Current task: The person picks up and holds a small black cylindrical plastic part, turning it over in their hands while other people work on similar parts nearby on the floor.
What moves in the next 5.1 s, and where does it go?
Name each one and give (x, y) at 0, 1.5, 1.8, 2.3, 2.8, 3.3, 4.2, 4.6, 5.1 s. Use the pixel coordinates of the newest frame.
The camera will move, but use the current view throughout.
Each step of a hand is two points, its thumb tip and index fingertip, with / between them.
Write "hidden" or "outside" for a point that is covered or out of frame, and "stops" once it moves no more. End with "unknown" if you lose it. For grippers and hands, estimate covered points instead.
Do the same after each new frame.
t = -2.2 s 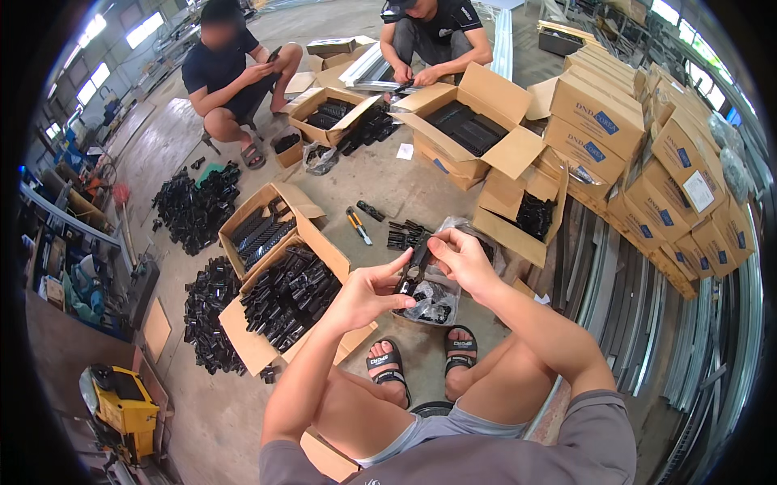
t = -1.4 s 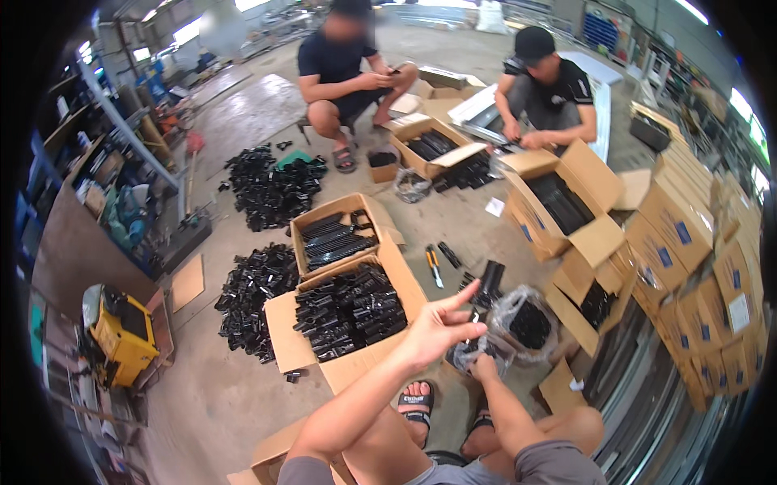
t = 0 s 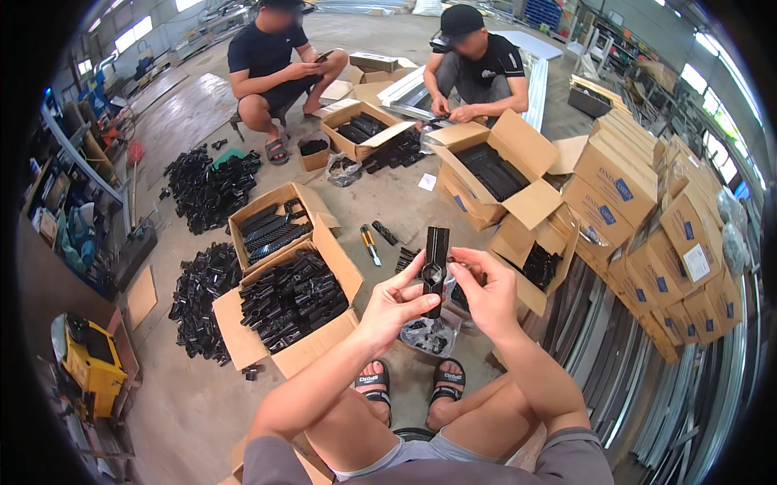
black cylindrical pipe joint: (433, 272) (458, 278) (453, 276) (452, 278) (446, 288) (420, 294) (404, 296) (398, 286) (423, 312)
left hand: (437, 298)/(425, 253) (454, 313)/(446, 257) (451, 312)/(444, 258) (450, 314)/(443, 260) (434, 310)/(438, 265) (423, 287)/(432, 295) (412, 287)/(418, 287) (404, 303)/(407, 289) (421, 323)/(421, 303)
right hand: (453, 265)/(453, 253) (473, 269)/(471, 284) (474, 267)/(469, 273) (470, 271)/(469, 271) (457, 292)/(461, 273) (430, 330)/(412, 320) (442, 327)/(444, 326) (426, 290)/(421, 283) (437, 306)/(434, 296)

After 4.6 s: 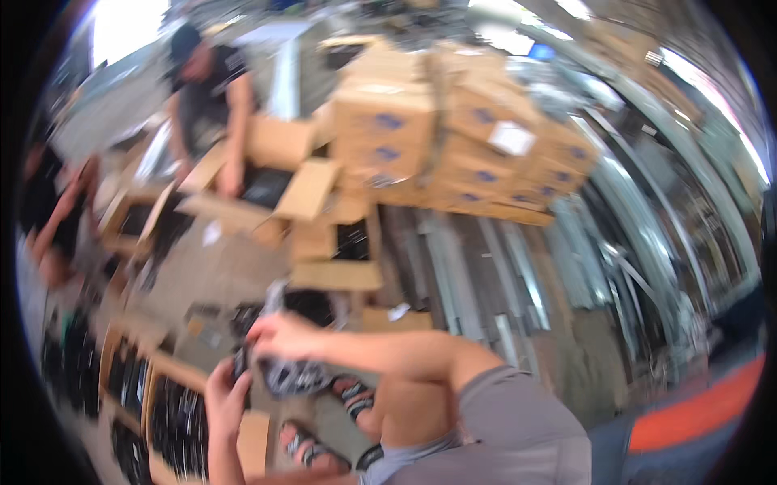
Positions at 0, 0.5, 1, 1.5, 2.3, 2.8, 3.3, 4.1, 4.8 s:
black cylindrical pipe joint: (240, 359) (273, 372) (266, 377) (259, 362) (260, 357) (263, 360) (266, 357) (236, 362) (235, 351)
left hand: (255, 373)/(250, 357) (281, 380)/(268, 363) (279, 382)/(258, 364) (269, 376)/(253, 354) (273, 371)/(249, 338) (273, 373)/(255, 345) (277, 375)/(256, 343) (252, 371)/(223, 340) (251, 366)/(224, 334)
right hand: (266, 346)/(260, 341) (277, 362)/(268, 355) (276, 371)/(269, 362) (276, 356)/(262, 337) (273, 345)/(262, 327) (272, 347)/(261, 327) (272, 345)/(266, 329) (325, 356)/(325, 351) (306, 377)/(310, 371)

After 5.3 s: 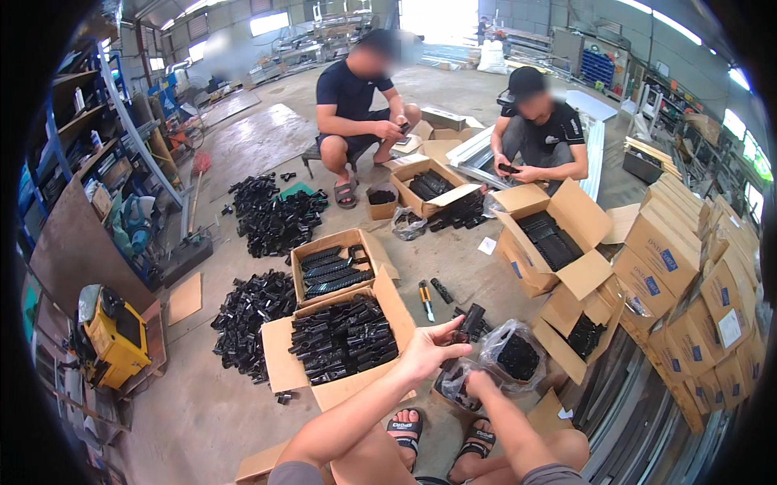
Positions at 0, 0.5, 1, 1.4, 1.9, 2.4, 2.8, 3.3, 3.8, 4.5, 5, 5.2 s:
black cylindrical pipe joint: (465, 331) (474, 336) (488, 346) (488, 347) (490, 348) (491, 350) (492, 351) (491, 351) (492, 350) hidden hidden hidden
left hand: (467, 348)/(464, 316) (478, 347)/(471, 315) (489, 362)/(486, 324) (490, 364)/(486, 325) (490, 366)/(487, 326) (491, 371)/(490, 328) (492, 371)/(491, 328) (490, 372)/(489, 330) (492, 372)/(492, 331) (331, 348)/(338, 328) (353, 310)/(351, 295) (392, 332)/(393, 325)
right hand: (471, 382)/(470, 380) (519, 332)/(519, 325) (509, 342)/(512, 331) (507, 345)/(511, 335) (509, 345)/(513, 335) (511, 345)/(514, 344) (514, 350)/(518, 345) (508, 349)/(514, 344) (513, 341)/(510, 353) (526, 340)/(517, 363) (516, 338)/(512, 355) (518, 345)/(519, 352)

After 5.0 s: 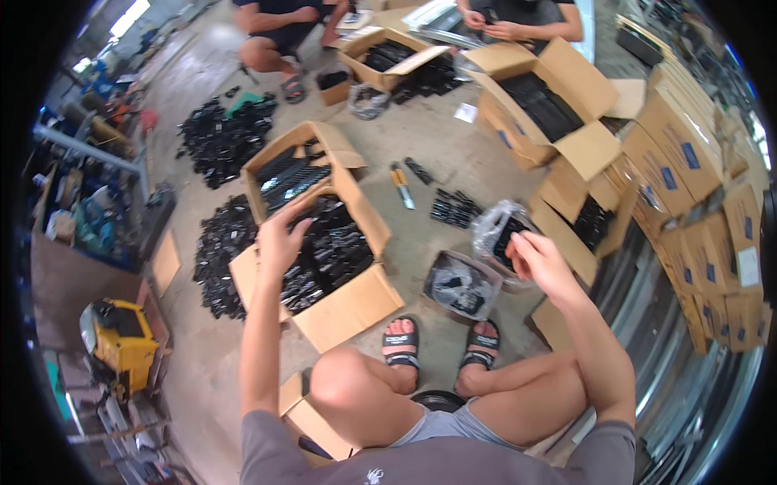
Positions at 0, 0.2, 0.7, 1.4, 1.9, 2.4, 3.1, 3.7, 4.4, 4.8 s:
black cylindrical pipe joint: hidden hidden (453, 217) (456, 222) (512, 238) (489, 268) (502, 271) (499, 275) (504, 290) (498, 289)
left hand: (310, 220)/(305, 202) (360, 240)/(361, 229) (436, 223)/(437, 215) (442, 234)/(439, 222) (498, 273)/(497, 252) (476, 293)/(487, 260) (486, 311)/(497, 254) (489, 317)/(497, 253) (492, 331)/(500, 263) (485, 328)/(495, 286)
right hand: (517, 237)/(513, 258) (520, 236)/(522, 243) (527, 299)/(528, 299) (525, 310)/(524, 311) (517, 242)/(506, 232) (499, 271)/(488, 256) (509, 273)/(506, 260) (502, 281)/(497, 262) (515, 278)/(508, 262) (512, 280)/(507, 266)

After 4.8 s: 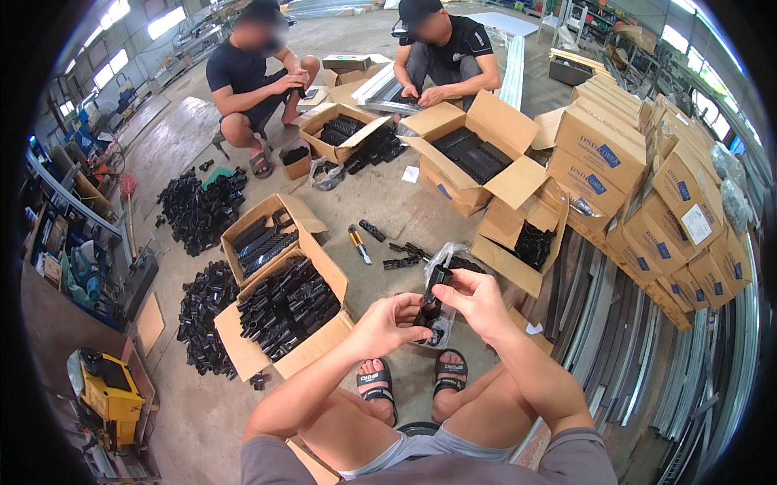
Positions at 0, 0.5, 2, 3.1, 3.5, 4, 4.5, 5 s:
black cylindrical pipe joint: (431, 301) (430, 301) (427, 304) (384, 304) (390, 298) (395, 297) (399, 305) (403, 304)
left hand: (428, 335)/(431, 302) (429, 334)/(431, 303) (429, 336)/(434, 320) (373, 320)/(374, 299) (381, 314)/(380, 294) (379, 316)/(376, 302) (388, 320)/(384, 309) (392, 318)/(391, 285)
right hand: (436, 288)/(433, 281) (435, 289)/(432, 280) (433, 296)/(430, 289) (476, 294)/(476, 295) (474, 279)/(469, 278) (447, 261)/(432, 255) (417, 296)/(415, 287) (419, 301)/(417, 286)

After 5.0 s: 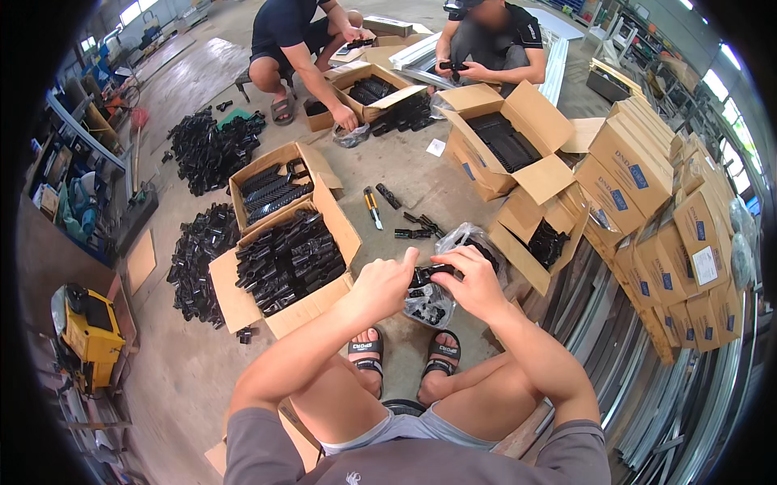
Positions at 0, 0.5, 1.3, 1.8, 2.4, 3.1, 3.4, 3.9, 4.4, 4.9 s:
black cylindrical pipe joint: (420, 276) (426, 258) (438, 252) (439, 254) (435, 253) (402, 221) (412, 223) (421, 222) (429, 231) (444, 238)
left hand: (404, 290)/(411, 255) (415, 283)/(423, 244) (428, 284)/(435, 241) (432, 285)/(438, 241) (432, 286)/(435, 242) (406, 249)/(394, 207) (415, 250)/(407, 210) (420, 247)/(410, 208) (428, 257)/(419, 213) (445, 267)/(438, 221)
right hand: (438, 277)/(439, 261) (453, 252)/(452, 233) (462, 244)/(458, 231) (463, 243)/(459, 230) (460, 232)/(448, 230) (418, 312)/(421, 309) (430, 318)/(431, 315) (462, 273)/(457, 272) (468, 236)/(462, 230) (468, 224)/(462, 222)

